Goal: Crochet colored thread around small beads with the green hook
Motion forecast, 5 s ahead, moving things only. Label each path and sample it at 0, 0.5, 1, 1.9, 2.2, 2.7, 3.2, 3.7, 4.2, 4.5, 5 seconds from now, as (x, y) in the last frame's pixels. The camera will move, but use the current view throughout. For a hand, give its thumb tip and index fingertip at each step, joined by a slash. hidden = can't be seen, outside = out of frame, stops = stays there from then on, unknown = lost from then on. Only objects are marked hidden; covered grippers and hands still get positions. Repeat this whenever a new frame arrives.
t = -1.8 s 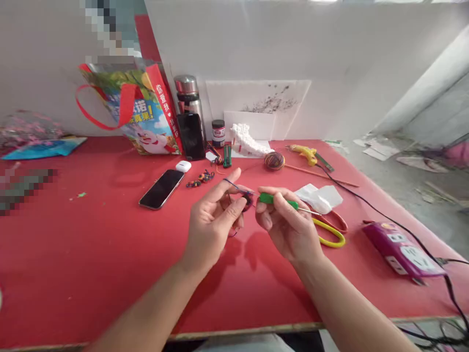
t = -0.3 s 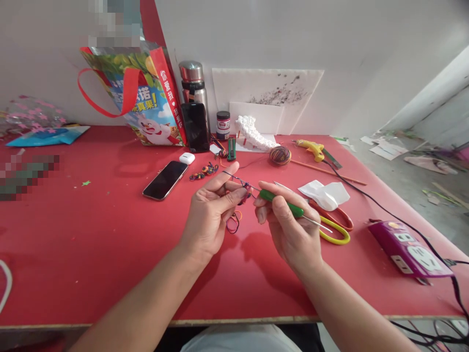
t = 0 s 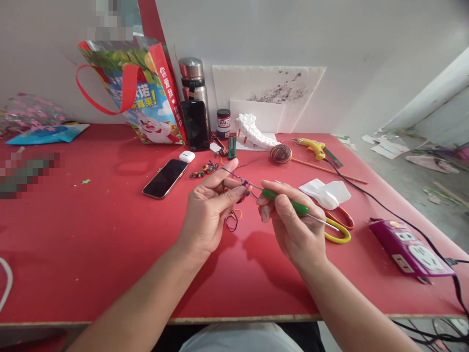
green-handled crochet hook: (285, 201) (287, 201) (285, 210) (288, 211) (288, 210) (290, 207) (295, 206) (298, 206) (292, 201) (290, 198) (282, 200)
multicolored thread crochet piece with beads: (244, 191) (243, 191) (249, 198) (244, 197) (242, 194) (240, 193) (240, 194) (241, 196) (252, 198) (252, 198) (245, 195)
left hand: (255, 185)/(242, 159) (255, 185)/(241, 159) (261, 192)/(245, 162) (255, 191)/(245, 164) (255, 189)/(243, 160) (250, 187)/(240, 160) (246, 191)/(241, 164) (248, 193)/(244, 167) (262, 193)/(255, 168) (264, 194)/(254, 169) (253, 188)/(245, 169)
right hand: (277, 197)/(265, 184) (279, 197)/(266, 185) (268, 201)/(257, 191) (267, 207)/(259, 190) (269, 206)/(262, 189) (273, 204)/(263, 190) (279, 202)/(271, 192) (284, 200)/(274, 196) (284, 195)/(274, 187) (284, 188)/(272, 185) (278, 191)/(264, 185)

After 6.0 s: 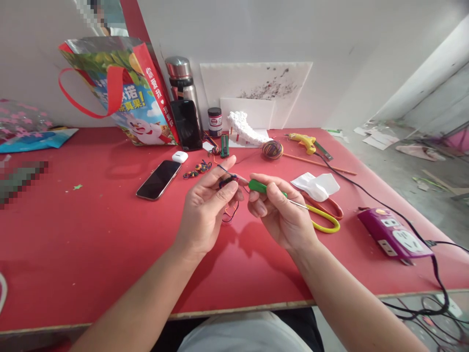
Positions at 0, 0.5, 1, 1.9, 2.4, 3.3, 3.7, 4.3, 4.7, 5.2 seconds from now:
green-handled crochet hook: (267, 191) (268, 192) (268, 191) (267, 197) (265, 192) (288, 189) (289, 190) (276, 208) (257, 215) (260, 218)
multicolored thread crochet piece with beads: (229, 183) (235, 187) (232, 182) (239, 186) (238, 189) (236, 194) (236, 193) (235, 191) (228, 187) (228, 185)
left hand: (242, 181)/(237, 160) (246, 189)/(244, 168) (243, 188)/(238, 165) (250, 187)/(242, 174) (247, 193)/(244, 171) (246, 194)/(247, 170) (245, 192)/(248, 169) (244, 192)/(241, 167) (237, 188)/(236, 171) (230, 183)/(235, 158)
right hand: (267, 185)/(256, 178) (268, 183)/(256, 177) (269, 182)/(257, 177) (262, 193)/(252, 181) (264, 177)/(250, 179) (286, 168)/(269, 184) (285, 168)/(269, 184) (260, 201)/(247, 195) (244, 207)/(230, 190) (247, 209)/(236, 196)

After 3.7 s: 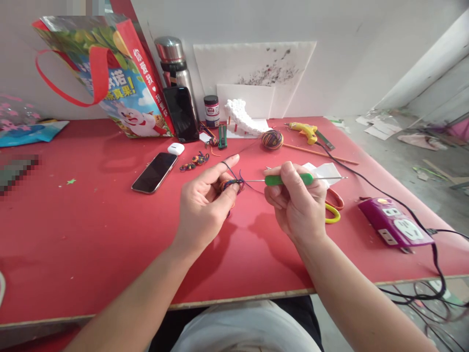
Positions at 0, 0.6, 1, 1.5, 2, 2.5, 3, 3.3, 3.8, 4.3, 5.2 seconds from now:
green-handled crochet hook: (289, 179) (274, 199) (254, 206) (258, 209) (276, 197) (282, 189) (285, 188) (286, 188) (283, 194) (288, 188) (275, 187)
multicolored thread crochet piece with beads: (232, 184) (231, 182) (224, 178) (224, 176) (221, 184) (229, 182) (229, 185) (235, 187) (232, 185) (237, 183) (239, 180)
left hand: (241, 183)/(244, 159) (241, 183)/(238, 157) (233, 179)/(232, 162) (226, 174)/(231, 147) (227, 188)/(244, 175) (233, 183)/(242, 162) (233, 186)/(250, 166) (237, 187)/(257, 179) (233, 182)/(252, 185) (236, 179)/(245, 161) (248, 180)/(256, 168)
right hand: (284, 156)/(267, 174) (257, 191)/(244, 185) (241, 198)/(226, 180) (244, 201)/(232, 187) (261, 192)/(248, 190) (270, 178)/(262, 179) (271, 178)/(262, 181) (271, 178)/(263, 181) (267, 183)/(255, 185) (275, 176)/(269, 178) (268, 182)/(259, 174)

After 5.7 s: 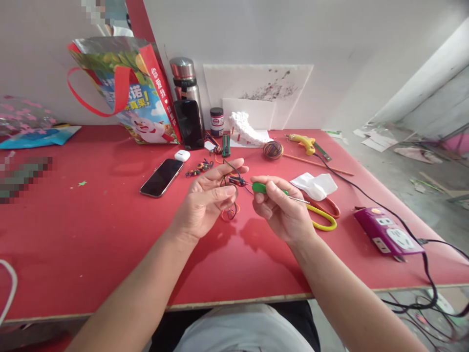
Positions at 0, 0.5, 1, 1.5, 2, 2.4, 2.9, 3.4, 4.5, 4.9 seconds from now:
green-handled crochet hook: (270, 191) (279, 189) (276, 192) (274, 188) (278, 168) (266, 168) (265, 175) stops
multicolored thread crochet piece with beads: (237, 182) (246, 181) (246, 188) (243, 187) (246, 165) (233, 165) (233, 176) stops
left hand: (242, 190)/(243, 162) (240, 175)/(244, 166) (229, 163)/(239, 184) (243, 171)/(252, 183) (256, 166)/(251, 155) (241, 167)/(236, 152) (238, 175)/(232, 155) (238, 174)/(231, 152) (244, 172)/(236, 151) (244, 174)/(229, 150)
right hand: (266, 182)/(255, 179) (276, 179)/(265, 179) (274, 183)/(263, 184) (269, 179)/(258, 181) (274, 154)/(261, 159) (260, 158)/(248, 162) (260, 167)/(253, 176) (256, 169)/(249, 176) (264, 164)/(250, 170) (262, 164)/(250, 170)

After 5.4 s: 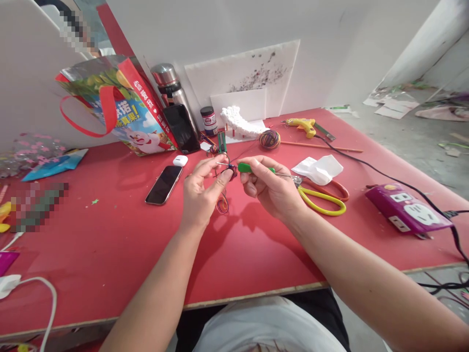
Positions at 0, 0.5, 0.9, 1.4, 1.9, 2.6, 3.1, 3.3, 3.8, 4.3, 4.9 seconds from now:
green-handled crochet hook: (256, 169) (263, 167) (258, 170) (257, 171) (254, 172) (252, 173) (251, 176) (251, 174) (251, 179) stops
left hand: (233, 168)/(227, 157) (217, 160)/(237, 182) (223, 158)/(235, 179) (221, 153)/(240, 183) (234, 165)/(235, 169) (234, 171)/(229, 166) (235, 174)/(227, 163) (235, 174)/(227, 163) (233, 174)/(226, 162) stops
right hand: (249, 158)/(242, 166) (257, 158)/(250, 165) (252, 162)/(247, 168) (250, 164)/(246, 169) (247, 163)/(243, 171) (247, 164)/(241, 169) (245, 166)/(240, 171) (246, 165)/(241, 168) (243, 171)/(239, 175) (245, 165)/(240, 170) (243, 165)/(241, 175)

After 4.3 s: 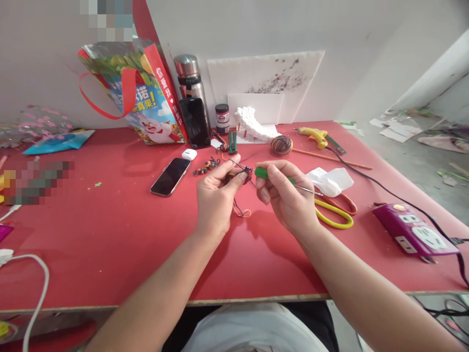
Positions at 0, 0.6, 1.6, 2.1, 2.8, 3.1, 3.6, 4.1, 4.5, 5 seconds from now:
green-handled crochet hook: (275, 177) (271, 179) (270, 179) (271, 178) (274, 176) (277, 175) (285, 176) (288, 176) (290, 176) (283, 173)
multicolored thread crochet piece with beads: (245, 174) (245, 175) (241, 174) (240, 173) (234, 170) (233, 171) (233, 173) (235, 177) (235, 178) (243, 173)
left hand: (250, 172)/(244, 156) (250, 173)/(242, 157) (251, 174)/(240, 153) (246, 171)/(242, 155) (242, 170)/(237, 152) (240, 170)/(236, 151) (240, 174)/(240, 154) (243, 177)/(244, 164) (243, 179)/(244, 160) (249, 174)/(246, 162)
right hand: (268, 165)/(259, 169) (266, 164)/(259, 174) (266, 173)/(257, 168) (267, 172)/(257, 167) (268, 169)/(259, 166) (271, 166)/(262, 166) (275, 165)/(269, 168) (275, 164)/(270, 171) (278, 165)/(275, 172) (280, 161)/(270, 165)

